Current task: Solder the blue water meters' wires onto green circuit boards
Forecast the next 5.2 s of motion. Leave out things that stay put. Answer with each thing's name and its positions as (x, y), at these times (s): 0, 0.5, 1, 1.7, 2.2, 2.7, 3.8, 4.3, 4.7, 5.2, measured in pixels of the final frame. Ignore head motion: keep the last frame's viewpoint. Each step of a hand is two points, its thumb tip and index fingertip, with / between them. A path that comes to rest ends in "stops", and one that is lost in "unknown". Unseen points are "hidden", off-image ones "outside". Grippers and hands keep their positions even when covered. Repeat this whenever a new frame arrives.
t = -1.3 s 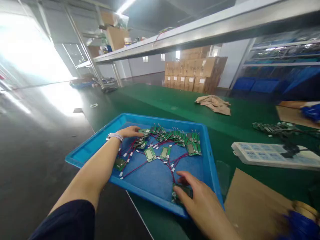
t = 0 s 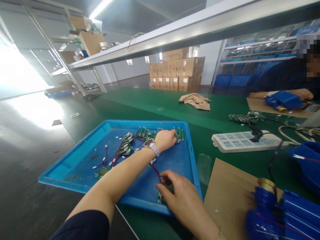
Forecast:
left hand: (177, 140)/(175, 135) (168, 140)/(167, 139) (160, 143)/(159, 144) (143, 152)/(148, 147) (134, 165)/(143, 148) (133, 151)/(138, 144) (135, 154)/(136, 151) unknown
right hand: (159, 184)/(158, 180) (160, 183)/(158, 180) (159, 184)/(158, 180) (159, 183)/(157, 181) (159, 183)/(158, 180) (158, 183)/(158, 179) (159, 185)/(158, 180) (161, 220)/(161, 205) unknown

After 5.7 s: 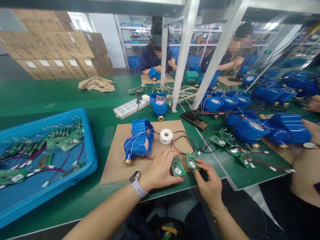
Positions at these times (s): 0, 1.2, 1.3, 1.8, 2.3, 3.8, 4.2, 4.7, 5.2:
green circuit board with display: (178, 167) (176, 160) (176, 160) (176, 161) (176, 160) (174, 139) (180, 132) (169, 133) (167, 135)
green circuit board with display: (192, 161) (204, 159) (205, 160) (212, 159) (236, 155) (228, 149) stops
left hand: (182, 182)/(180, 156) (181, 173)/(176, 154) (182, 174)/(176, 154) (182, 176)/(175, 153) (182, 174)/(176, 153) (173, 155)/(165, 134) (167, 146)/(173, 151) (158, 143)/(163, 150) (144, 149)/(137, 132)
right hand: (195, 170)/(196, 166) (210, 172)/(222, 169) (212, 169)/(223, 165) (222, 161)/(224, 161) (239, 159)/(243, 161) (176, 136)/(178, 136) (180, 126)/(183, 126) (173, 134)/(172, 127) (169, 143)/(169, 123)

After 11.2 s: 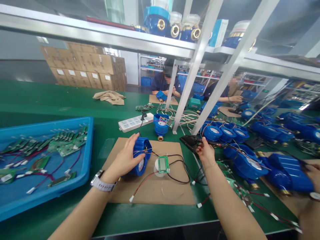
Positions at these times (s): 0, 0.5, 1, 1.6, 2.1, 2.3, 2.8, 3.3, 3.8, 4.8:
blue water meter: (139, 156) (139, 155) (139, 154) (140, 154) (141, 154) (141, 154) (142, 147) (138, 144) (133, 150) (133, 151)
black soldering iron: (215, 145) (217, 146) (210, 149) (194, 156) (188, 160) (182, 165) (169, 165) (168, 165) (173, 162) (178, 157)
left hand: (142, 153)/(139, 134) (139, 155)/(137, 135) (139, 154)/(137, 136) (141, 154)/(145, 144) (144, 149)/(143, 150) (142, 148)/(141, 149) (147, 155)/(145, 159) (152, 158)/(154, 154) (148, 152)/(148, 153) (155, 154)/(155, 157)
right hand: (202, 137)/(201, 138) (208, 141)/(210, 141) unknown

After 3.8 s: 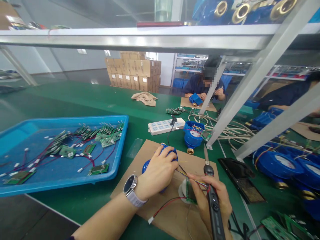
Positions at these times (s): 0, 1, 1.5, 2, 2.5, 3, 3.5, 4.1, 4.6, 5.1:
black soldering iron: (213, 201) (222, 195) (221, 196) (219, 196) (212, 200) (211, 199) (207, 198) (203, 198) (203, 198) (208, 196)
left hand: (176, 168)/(176, 169) (186, 176)/(185, 180) (185, 182)/(184, 187) (182, 184)/(181, 189) (183, 185)/(182, 191) (183, 184)/(184, 189) (178, 184)/(180, 190) (178, 186)/(179, 192) (178, 185)/(180, 190) (178, 184)/(180, 189)
right hand: (191, 181)/(199, 179) (196, 180)/(214, 173) (195, 185)/(211, 175) (198, 186)/(207, 177) (192, 190)/(204, 180) (192, 189)/(202, 180) (189, 191)/(196, 182) (187, 191)/(192, 182) (188, 192)/(191, 182) (191, 188)/(196, 180)

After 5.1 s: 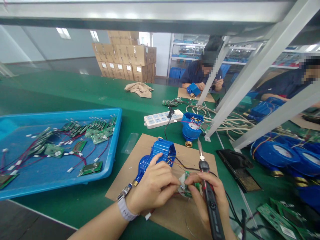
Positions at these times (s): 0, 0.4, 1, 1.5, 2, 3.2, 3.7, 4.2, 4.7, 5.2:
black soldering iron: (210, 195) (206, 196) (206, 196) (209, 195) (210, 197) (203, 198) (201, 198) (202, 195) (209, 193) (213, 196)
left hand: (177, 182)/(179, 187) (178, 184)/(179, 189) (178, 183)/(178, 188) (174, 182)/(174, 185) (175, 183)/(175, 186) (175, 184)/(176, 188) (175, 185)/(175, 190) (175, 187)/(176, 193) (177, 185)/(180, 186) (177, 179)/(178, 182)
right hand: (191, 186)/(196, 177) (189, 189)/(193, 179) (189, 189)/(193, 179) (191, 182)/(198, 176) (189, 186)/(197, 178) (184, 189)/(189, 180) (185, 188)/(189, 179) (185, 189)/(188, 177) (191, 185)/(197, 175) (194, 186)/(202, 178)

